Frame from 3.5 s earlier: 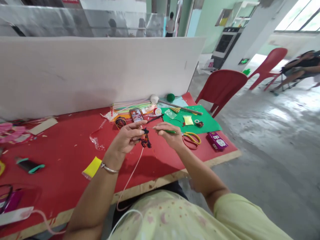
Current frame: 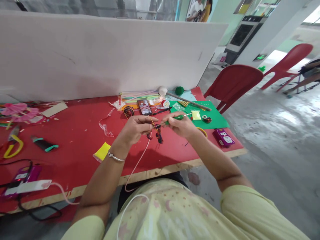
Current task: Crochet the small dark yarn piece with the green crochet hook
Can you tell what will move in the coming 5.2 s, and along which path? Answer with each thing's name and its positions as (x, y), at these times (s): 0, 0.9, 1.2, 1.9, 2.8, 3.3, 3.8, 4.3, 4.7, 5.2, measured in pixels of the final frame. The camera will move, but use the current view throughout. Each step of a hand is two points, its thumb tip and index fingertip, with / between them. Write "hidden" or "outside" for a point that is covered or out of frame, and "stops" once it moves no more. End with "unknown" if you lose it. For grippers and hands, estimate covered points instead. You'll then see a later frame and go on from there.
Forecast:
green crochet hook: (176, 118) (168, 137) (173, 131) (175, 130) (182, 127) (186, 122) (184, 120) (174, 129) (177, 124) (181, 126)
small dark yarn piece: (157, 133) (155, 124) (152, 130) (156, 129) (154, 130) (154, 133) (154, 131) (154, 123) (154, 127) (150, 129)
left hand: (155, 127)/(158, 121) (160, 122)/(157, 110) (156, 127)/(156, 117) (157, 121)/(156, 115) (158, 124)/(157, 117) (158, 128)/(160, 122) (159, 127)/(159, 121) (161, 121)/(156, 110) (155, 124)/(155, 114) (152, 127)/(155, 118)
right hand: (167, 121)/(162, 123) (156, 127)/(156, 122) (159, 132)/(158, 125) (162, 130)/(160, 122) (167, 132)/(165, 126) (172, 127)/(169, 123) (173, 118)/(170, 120) (162, 122)/(162, 119) (163, 124)/(162, 120) (167, 132)/(165, 125)

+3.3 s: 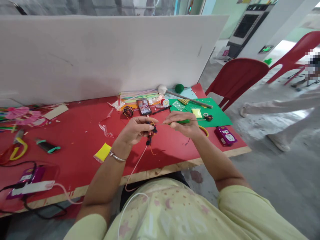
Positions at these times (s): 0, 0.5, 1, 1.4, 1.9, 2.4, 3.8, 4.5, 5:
green crochet hook: (182, 122) (181, 119) (171, 129) (174, 124) (177, 126) (171, 129) (173, 136) (177, 123) (170, 133)
small dark yarn piece: (151, 133) (151, 132) (151, 123) (150, 128) (147, 129) (150, 123) (152, 124) (153, 128) (150, 123)
left hand: (155, 128)/(157, 122) (156, 127)/(156, 120) (158, 121)/(153, 109) (151, 124)/(152, 114) (148, 128)/(151, 118) (157, 122)/(153, 112) (155, 124)/(154, 116) (154, 126)/(156, 123) (157, 124)/(155, 113)
right hand: (168, 127)/(165, 123) (169, 118)/(166, 120) (159, 122)/(158, 119) (160, 124)/(159, 120) (163, 132)/(161, 125) (156, 125)/(157, 120) (157, 132)/(153, 128) (163, 125)/(163, 124) (156, 128)/(156, 123)

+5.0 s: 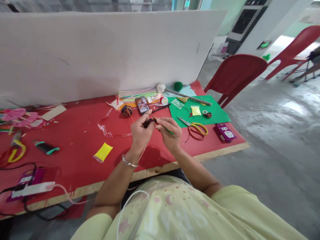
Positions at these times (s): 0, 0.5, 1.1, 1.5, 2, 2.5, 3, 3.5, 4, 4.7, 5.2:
green crochet hook: (169, 131) (176, 126) (178, 122) (169, 121) (169, 125) (163, 121) (172, 119) (176, 120) (173, 125) (170, 126) (169, 122)
small dark yarn piece: (149, 123) (151, 130) (149, 133) (154, 130) (155, 126) (151, 127) (146, 132) (145, 134) (152, 129) (146, 121) (150, 124)
left hand: (156, 123)/(154, 113) (149, 128)/(152, 119) (149, 131)/(153, 128) (151, 128)/(155, 123) (154, 126)/(154, 121) (152, 120)/(149, 114) (148, 124)/(148, 116) (149, 128)/(151, 121) (153, 121)/(151, 113) (150, 118)/(147, 112) (148, 116)/(147, 113)
right hand: (156, 127)/(155, 122) (160, 130)/(159, 123) (165, 127)/(162, 126) (165, 118)/(160, 123) (159, 123)/(156, 119) (159, 117)/(153, 117) (160, 121)/(157, 117) (165, 127)/(161, 122) (159, 125)/(158, 120) (158, 124)/(155, 120) (162, 116)/(157, 117)

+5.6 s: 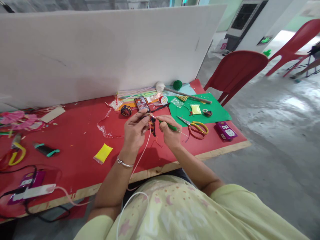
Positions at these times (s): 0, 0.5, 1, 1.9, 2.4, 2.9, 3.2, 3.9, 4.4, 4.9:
green crochet hook: (170, 126) (167, 129) (167, 130) (167, 131) (168, 131) (168, 132) (166, 135) (169, 134) (166, 133) (166, 126)
small dark yarn piece: (153, 125) (147, 118) (146, 121) (148, 124) (150, 123) (150, 123) (150, 124) (152, 125) (153, 128) (153, 130)
right hand: (160, 122)/(157, 119) (155, 124)/(153, 120) (156, 124)/(153, 120) (155, 126)/(153, 123) (156, 126)/(156, 121) (155, 127)/(155, 123) (153, 131)/(152, 125) (155, 129)/(154, 124) (151, 127)/(150, 123) (154, 125)/(152, 120)

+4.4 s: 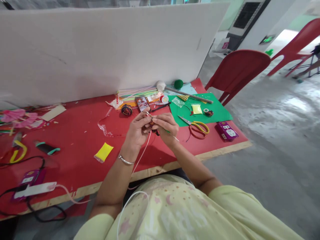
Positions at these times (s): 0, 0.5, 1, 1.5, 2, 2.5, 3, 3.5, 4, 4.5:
green crochet hook: (167, 132) (167, 125) (172, 123) (170, 116) (168, 124) (166, 118) (170, 119) (176, 121) (172, 120) (177, 113)
small dark yarn piece: (154, 127) (153, 129) (146, 130) (155, 127) (152, 126) (154, 122) (155, 124) (164, 125) (163, 130) (156, 131)
left hand: (153, 119)/(150, 110) (153, 121)/(151, 112) (148, 122)/(149, 112) (154, 123)/(153, 111) (155, 121)/(150, 110) (151, 121)/(148, 109) (154, 116)/(150, 110) (162, 119)/(157, 110) (162, 128)/(162, 115) (156, 129)/(157, 118)
right hand: (152, 126)/(151, 122) (154, 124)/(153, 119) (157, 128)/(155, 121) (166, 114)/(158, 116) (154, 123)/(154, 119) (157, 115)/(151, 114) (159, 116)/(154, 115) (166, 117)/(160, 115) (169, 118)/(160, 120) (164, 119)/(162, 122)

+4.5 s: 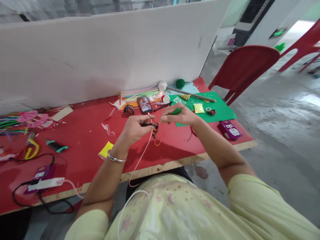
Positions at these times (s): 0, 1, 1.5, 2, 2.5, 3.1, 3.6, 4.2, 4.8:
green crochet hook: (174, 112) (172, 117) (169, 127) (166, 134) (172, 131) (172, 133) (177, 132) (179, 127) (180, 130)
small dark yarn piece: (155, 130) (154, 136) (153, 132) (152, 128) (150, 134) (150, 136) (147, 133) (150, 133) (150, 130)
right hand: (162, 118)/(160, 121) (162, 119)/(158, 124) (161, 125)/(156, 122) (156, 128)/(155, 121) (159, 132)/(156, 125) (160, 135)/(157, 127) (164, 134)/(159, 129) (167, 128)/(162, 128) (167, 128)/(163, 127)

